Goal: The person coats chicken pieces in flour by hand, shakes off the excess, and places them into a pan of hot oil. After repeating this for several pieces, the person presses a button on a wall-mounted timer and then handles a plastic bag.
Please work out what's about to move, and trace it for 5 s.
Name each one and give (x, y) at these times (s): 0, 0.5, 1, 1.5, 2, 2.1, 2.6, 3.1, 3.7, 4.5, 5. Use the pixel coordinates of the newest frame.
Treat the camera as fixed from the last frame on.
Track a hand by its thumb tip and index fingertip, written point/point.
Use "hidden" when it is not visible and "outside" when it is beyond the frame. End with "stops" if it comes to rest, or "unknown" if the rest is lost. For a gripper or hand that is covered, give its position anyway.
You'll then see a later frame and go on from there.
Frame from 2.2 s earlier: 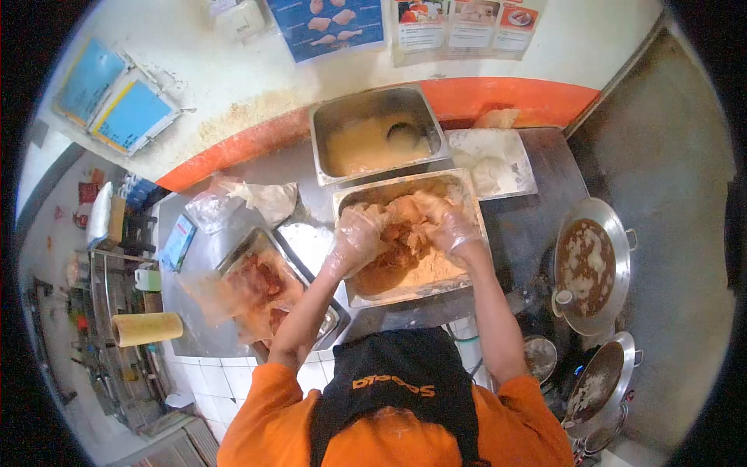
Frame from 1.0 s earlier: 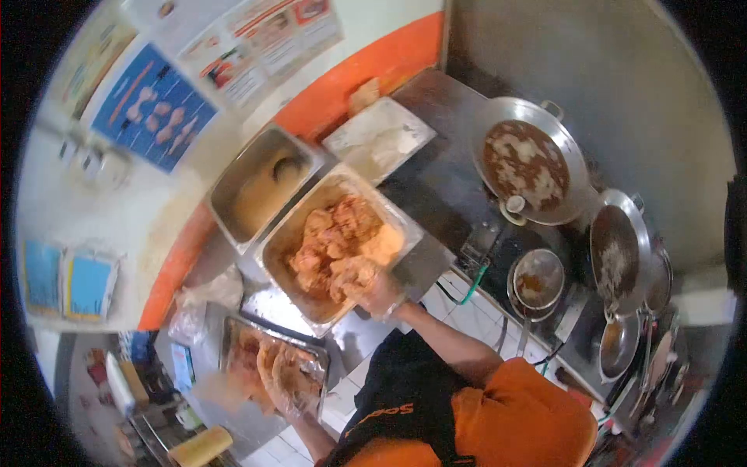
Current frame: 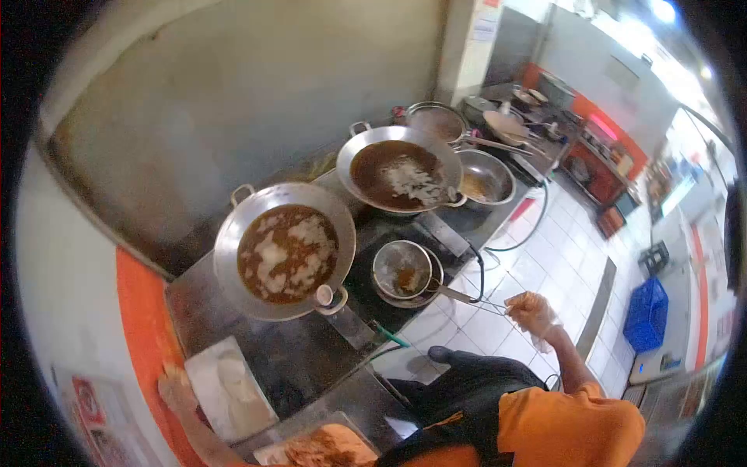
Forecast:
clear plastic bag of orange flour: (173, 371) (173, 384) (150, 397) outside outside outside outside outside outside outside outside
heap of chicken pieces in flour: (315, 449) (315, 449) (315, 449) (315, 449) (315, 449) (315, 449) (315, 449) (315, 449) (315, 449) (315, 449) outside
left hand: (176, 367)/(175, 370) (168, 355)/(168, 359) (115, 387)/(117, 385) unknown
right hand: (510, 308)/(510, 305) (506, 327)/(506, 323) (455, 303)/(452, 297) outside outside outside outside outside outside outside outside

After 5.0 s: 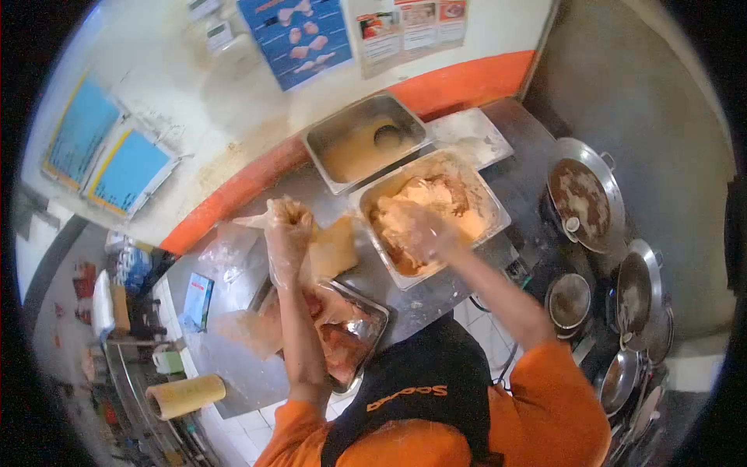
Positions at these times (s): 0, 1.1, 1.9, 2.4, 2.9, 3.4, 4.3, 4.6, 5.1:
clear plastic bag of orange flour: (324, 248) (312, 229) stops
heap of chicken pieces in flour: (425, 210) (431, 211) (428, 225) (424, 216) (430, 234) (423, 250) (426, 243) (429, 241) (424, 244)
left hand: (301, 207)/(293, 210) (435, 202)/(420, 208) (430, 180)/(430, 191) (410, 211)/(406, 208) (409, 218)/(412, 221) (385, 256)/(388, 259) (412, 201)/(414, 216) (407, 245)/(405, 254) (400, 215)/(408, 221)
right hand: (394, 222)/(395, 197) (436, 202)/(444, 204) (452, 188)/(448, 196) (448, 179)/(453, 175) (445, 215)/(444, 223) (444, 245)/(456, 247) (443, 203)/(438, 213) (440, 205)/(449, 208) (438, 224)/(449, 229)

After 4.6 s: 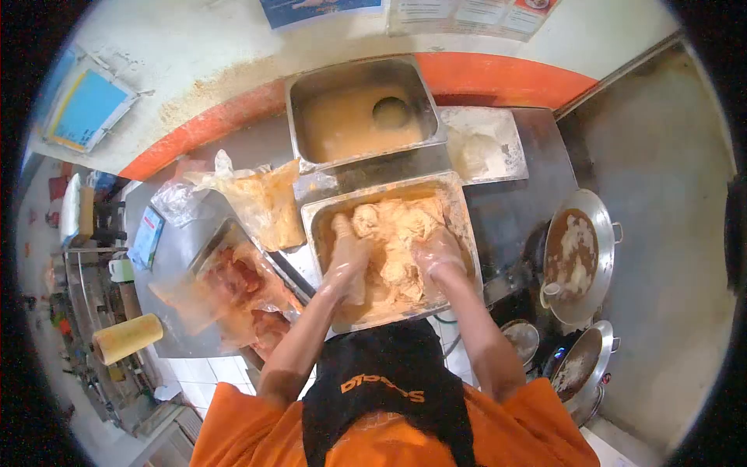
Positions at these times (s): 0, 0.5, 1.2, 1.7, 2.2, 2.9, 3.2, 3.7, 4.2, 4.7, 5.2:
left hand: (369, 245)/(365, 251) (365, 231)/(375, 232) (378, 241)/(396, 238) (369, 228)/(374, 232) (365, 194)/(372, 205) (396, 212)/(388, 214) (367, 233)/(361, 232) (353, 244)/(363, 237) (346, 244)/(357, 238) (363, 257)/(363, 246) (345, 234)/(357, 235)
right hand: (415, 239)/(425, 242) (411, 238)/(421, 245) (405, 263)/(412, 256) (393, 237)/(388, 244) (416, 227)/(415, 226) (406, 232)/(400, 232) (424, 251)/(427, 233) (388, 229)/(398, 228) (411, 230)/(410, 221) (416, 260)/(421, 249) (428, 244)/(429, 237)

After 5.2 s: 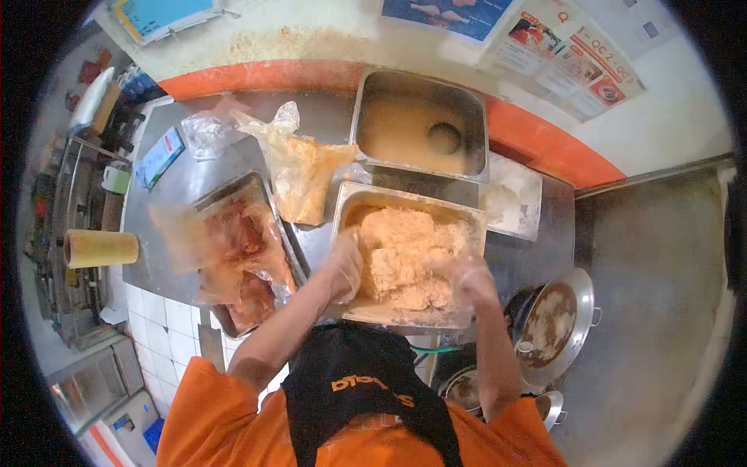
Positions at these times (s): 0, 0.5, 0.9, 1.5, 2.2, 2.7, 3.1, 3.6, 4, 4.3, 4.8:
heap of chicken pieces in flour: (404, 256) (409, 247) (411, 256) (411, 261) (390, 262) (389, 265) (399, 266) (398, 268) (393, 262) (399, 262) (391, 261)
left hand: (370, 232)/(379, 237) (389, 213)/(397, 227) (394, 257)/(392, 246) (369, 247)/(385, 249) (349, 259)/(359, 259) (374, 231)/(371, 234) (362, 252)/(362, 250) (377, 272)/(375, 271) (367, 261)/(368, 250) (375, 242)/(385, 244) (389, 236)/(388, 242)
right hand: (439, 269)/(441, 263) (413, 250)/(414, 241) (403, 253)/(405, 248) (432, 253)/(439, 258) (409, 264)/(413, 253) (378, 240)/(384, 234) (427, 287)/(433, 284) (420, 297)/(429, 289) (408, 268)/(428, 268) (410, 277)/(420, 261) (395, 237)/(403, 239)

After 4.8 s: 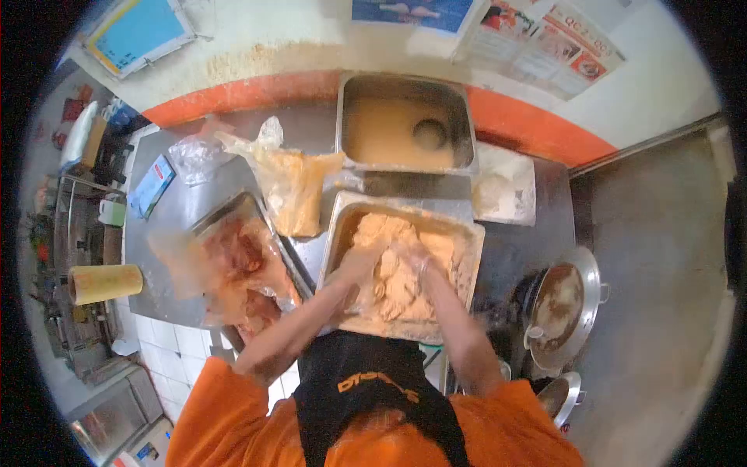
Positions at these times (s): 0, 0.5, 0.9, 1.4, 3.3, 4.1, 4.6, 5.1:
heap of chicken pieces in flour: (391, 263) (400, 265) (402, 262) (403, 270) (409, 260) (420, 263) (418, 247) (419, 255)
left hand: (386, 239)/(386, 244) (381, 254)/(386, 252) (380, 241)/(380, 251) (404, 218)/(400, 222) (392, 258)/(394, 256) (380, 246)/(384, 238) (399, 250)/(395, 243) (415, 215)/(411, 212)
right hand: (392, 239)/(401, 240) (427, 286)/(426, 279) (417, 279)/(421, 270) (427, 231)/(420, 231) (425, 290)/(437, 283) (432, 279)/(445, 273) (412, 256)/(420, 254) (450, 236)/(456, 248)

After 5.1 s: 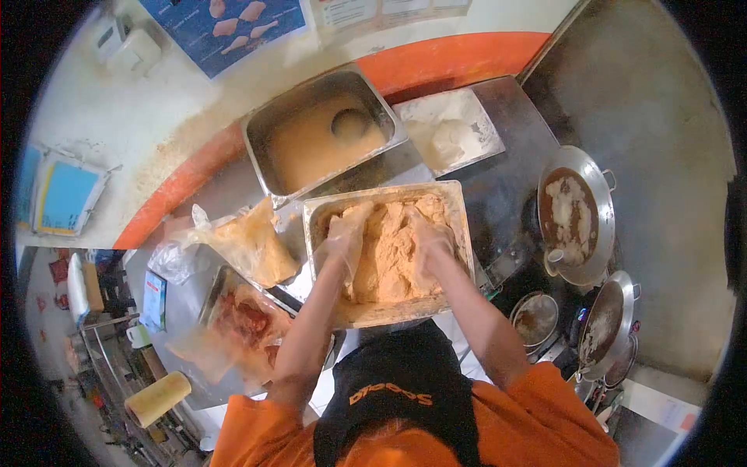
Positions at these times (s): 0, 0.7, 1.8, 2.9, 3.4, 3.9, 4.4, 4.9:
steel pan of breading flour: (389, 253) (389, 253) (389, 253) (393, 257) (377, 286) stops
heap of chicken pieces in flour: (391, 245) (383, 248) (376, 250) (385, 255) (372, 281) (371, 282) (375, 271) (380, 276)
left hand: (365, 211)/(364, 209) (335, 260)/(353, 256) (365, 257)/(371, 252) (345, 258)/(346, 243) (355, 296)/(354, 286) (343, 285)/(353, 277) (358, 285)/(361, 283) (330, 239)/(338, 238)
right hand: (410, 212)/(427, 218) (406, 239)/(421, 225) (398, 260)/(410, 249) (394, 269)/(408, 235) (384, 283)/(397, 257) (396, 296)/(413, 257) (379, 291)/(394, 271) (402, 235)/(413, 231)

